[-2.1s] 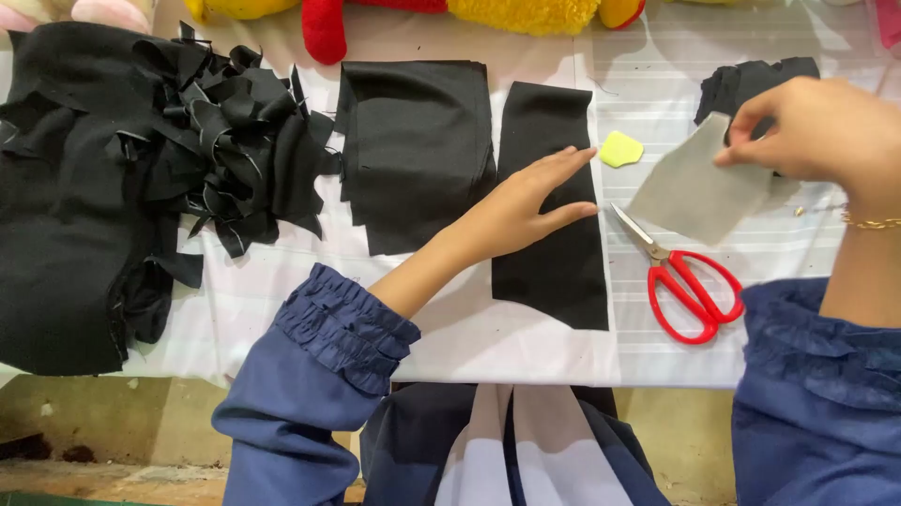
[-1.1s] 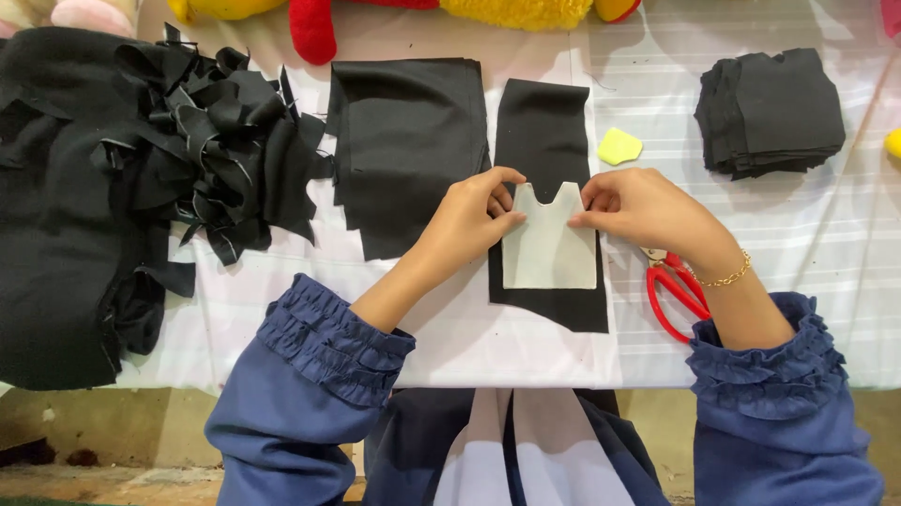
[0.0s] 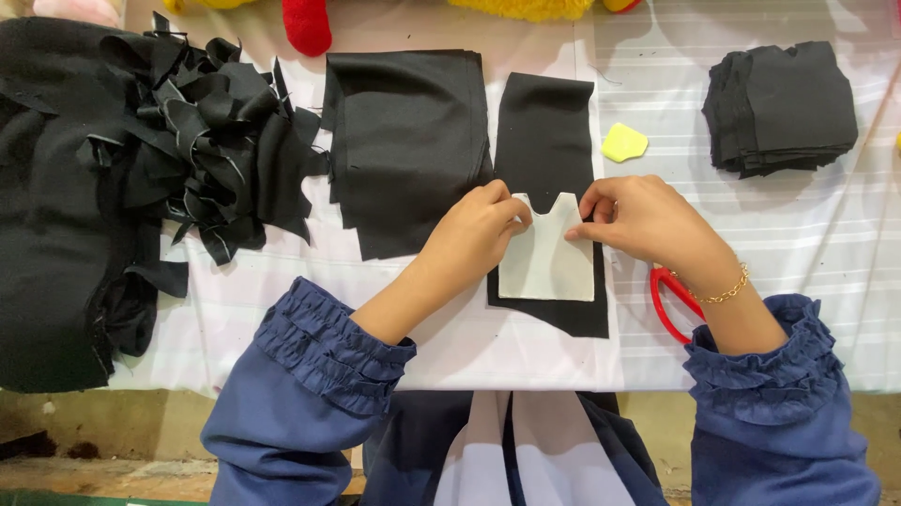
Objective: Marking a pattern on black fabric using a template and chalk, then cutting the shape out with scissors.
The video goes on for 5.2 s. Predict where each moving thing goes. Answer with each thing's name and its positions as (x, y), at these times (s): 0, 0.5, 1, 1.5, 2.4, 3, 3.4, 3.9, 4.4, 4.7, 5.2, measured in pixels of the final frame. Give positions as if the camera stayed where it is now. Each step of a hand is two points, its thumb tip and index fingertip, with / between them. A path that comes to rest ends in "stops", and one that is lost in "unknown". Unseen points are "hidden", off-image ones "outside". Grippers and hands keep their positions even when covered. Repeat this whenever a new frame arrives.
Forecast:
white vest-shaped template: (546, 253) (546, 253) (563, 256) (563, 256) (563, 256) (563, 256) (563, 256) (563, 256) (563, 256) (550, 231) (550, 233)
yellow tailor's chalk: (624, 142) (626, 142) (631, 146) (643, 146) (597, 181) (596, 184) (579, 201) (582, 202) (590, 216) stops
left hand: (515, 226)/(521, 219) (523, 296)/(515, 238) (523, 297)/(519, 239) (524, 297)/(520, 240) (566, 260)/(549, 233) (563, 257)/(570, 222) (562, 260)/(548, 227) (567, 257)/(539, 220) (555, 320)/(561, 240) (551, 329)/(577, 287) (546, 310)/(569, 282)
right hand: (574, 238)/(584, 221) (612, 158)/(641, 137) (612, 165)/(654, 143) (631, 143)/(648, 148) (597, 181)/(596, 195) (599, 180)/(601, 191) (581, 194)/(576, 209) (580, 193)/(577, 212) (585, 201)/(584, 208) (582, 207)/(582, 219) (580, 209)/(584, 217)

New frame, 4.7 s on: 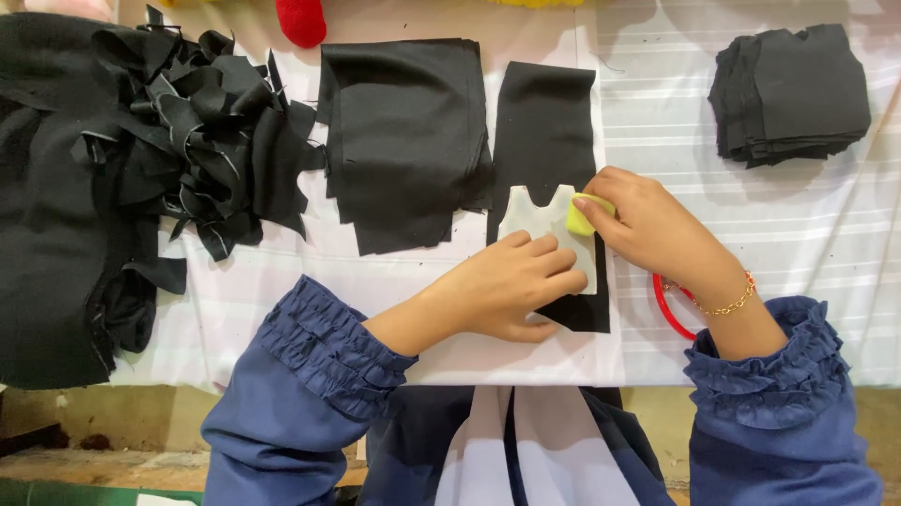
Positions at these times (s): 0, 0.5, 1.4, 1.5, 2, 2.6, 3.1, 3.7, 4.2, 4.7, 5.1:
white vest-shaped template: (545, 228) (546, 229) (550, 258) (554, 267) (549, 265) (566, 270) (569, 283) (572, 291) stops
narrow black fabric strip: (543, 169) (543, 169) (545, 181) (544, 187) stops
left hand: (550, 325)/(576, 283) (546, 306)/(568, 278) (562, 301)/(586, 311) (563, 315)/(589, 324) (600, 331)/(590, 326) (538, 318)/(554, 235) (543, 329)/(568, 259) (538, 328)/(565, 256) (540, 329)/(559, 254) (568, 316)/(557, 266) (570, 315)/(577, 265)
right hand: (582, 200)/(583, 213) (580, 202)/(584, 211) (588, 197)/(590, 206) (587, 199)/(588, 210) (585, 202)/(583, 213) (594, 199)/(589, 209) (594, 197)/(589, 211) (592, 198)/(585, 211) (592, 196)/(584, 210) (601, 197)/(602, 208) (595, 198)/(595, 205)

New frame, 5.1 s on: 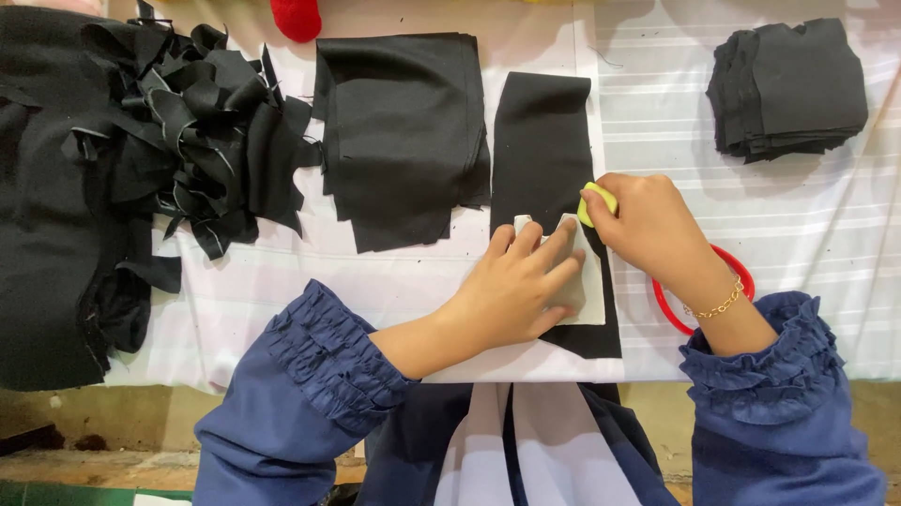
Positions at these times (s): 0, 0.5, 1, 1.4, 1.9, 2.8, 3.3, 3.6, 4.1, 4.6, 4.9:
yellow tailor's chalk: (594, 204) (599, 224) (610, 245) (592, 204) (561, 206) (562, 224) (558, 234) (553, 237) (595, 239) (591, 247) (560, 209)
left hand: (569, 312)/(576, 261) (570, 313)/(577, 261) (570, 311)/(576, 255) (567, 309)/(575, 255) (574, 315)/(579, 261) (568, 305)/(572, 258) (571, 308)/(575, 258) (572, 311)/(582, 258) (571, 311)/(543, 274) (562, 301)/(522, 246) (560, 302)/(525, 242)
right hand: (593, 194)/(593, 201) (593, 219)/(595, 218) (604, 241)/(634, 261) (593, 205)/(577, 195) (573, 210)/(557, 200) (588, 209)/(562, 222) (594, 222)/(557, 234) (568, 226)/(551, 239) (589, 237)/(581, 246) (588, 238)/(592, 250) (560, 210)/(552, 198)

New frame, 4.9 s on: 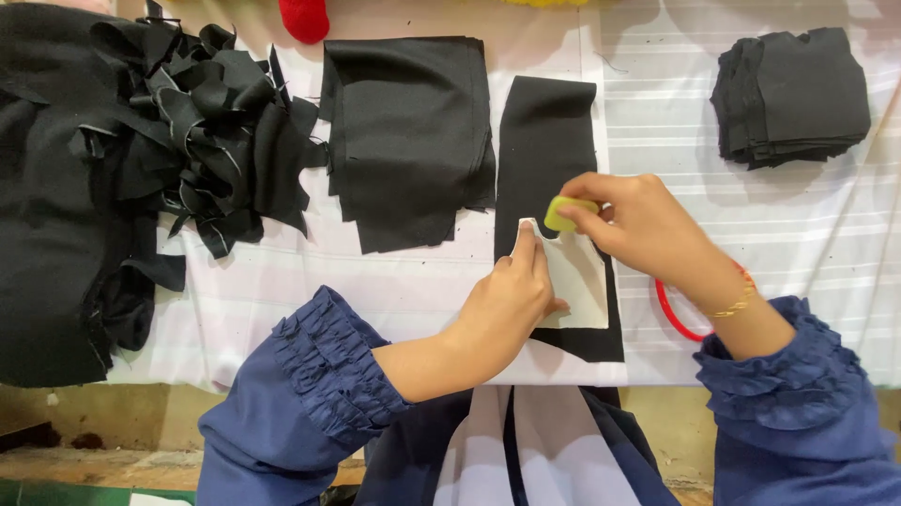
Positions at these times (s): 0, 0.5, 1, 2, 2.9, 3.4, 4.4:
yellow tailor's chalk: (566, 212) (552, 207) (543, 228) (520, 210) (519, 218) (512, 240) (607, 240)
left hand: (564, 304)/(529, 245) (561, 303)/(533, 242) (559, 304)/(533, 245) (559, 302)/(533, 245) (560, 304)/(547, 242) (562, 307)/(547, 246) (565, 301)/(555, 241)
right hand: (566, 213)/(557, 201) (547, 205)/(548, 193) (561, 236)/(544, 225) (539, 214)/(518, 206) (542, 211)/(521, 212) (554, 223)/(533, 240) (595, 246)/(604, 251)

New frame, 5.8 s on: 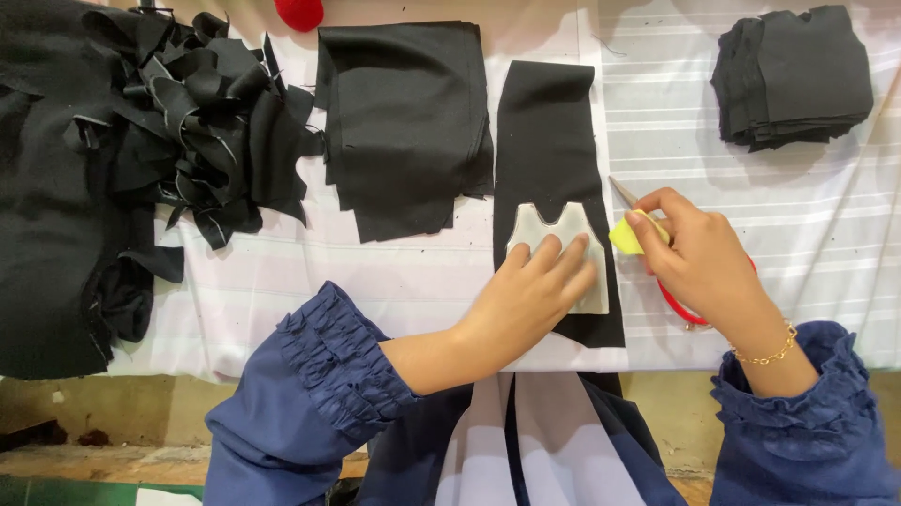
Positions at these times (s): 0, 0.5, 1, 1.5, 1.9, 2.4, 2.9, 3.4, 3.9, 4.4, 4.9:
yellow tailor's chalk: (631, 235) (625, 237) (618, 238) (631, 236) (622, 241) (628, 287) (626, 277) (627, 306) (574, 328) (509, 321) (553, 316)
left hand: (546, 281)/(579, 266) (579, 310)/(599, 268) (577, 311)/(598, 273) (574, 299)/(593, 267) (580, 314)/(590, 262) (584, 313)/(592, 261) (568, 273)/(581, 270) (571, 279)/(588, 262) (543, 267)/(602, 267) (517, 284)/(584, 283) (546, 290)/(580, 296)
right hand: (635, 218)/(639, 226) (620, 225)/(618, 220) (609, 229)/(607, 218) (630, 228)/(621, 224) (621, 232)/(614, 231) (623, 282)/(618, 285) (623, 270)/(619, 276) (622, 302)/(617, 294) (585, 337)/(586, 327) (530, 320)/(516, 315) (582, 324)/(560, 314)

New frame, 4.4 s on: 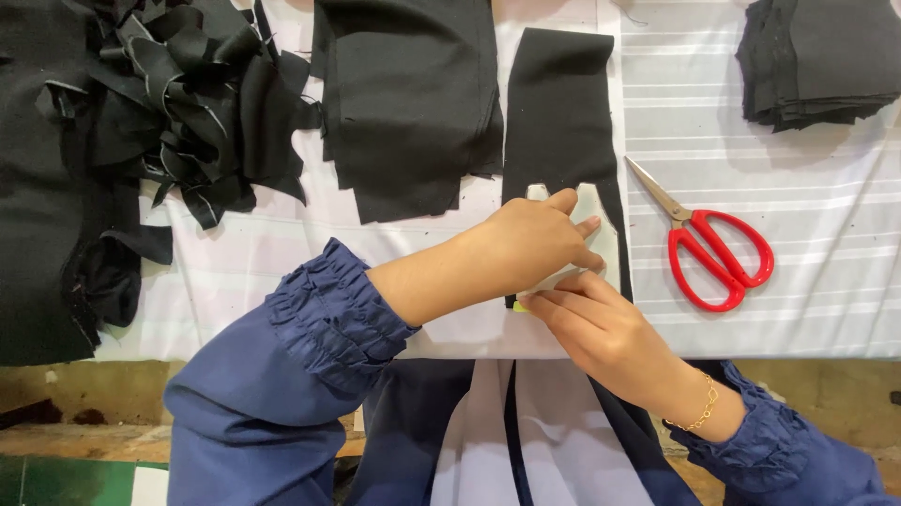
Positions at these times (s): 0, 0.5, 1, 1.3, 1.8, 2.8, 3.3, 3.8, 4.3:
yellow tailor's chalk: (520, 306) (564, 302) (633, 301) (598, 307) (625, 305) (629, 299) (601, 242) (517, 316) (516, 299)
left hand: (525, 267)/(596, 268) (554, 275)/(589, 281) (536, 278)/(608, 275) (533, 293)/(608, 277) (527, 291)/(605, 279) (561, 313)/(575, 283) (608, 350)/(588, 282) (608, 350)/(583, 329) (606, 349)/(592, 303)
right hand: (541, 306)/(527, 301) (595, 311)/(573, 300) (647, 302)/(639, 298) (618, 312)/(606, 302) (648, 312)/(635, 302) (633, 304)/(612, 288) (605, 252)/(593, 243) (560, 289)/(530, 309) (548, 276)/(548, 292)

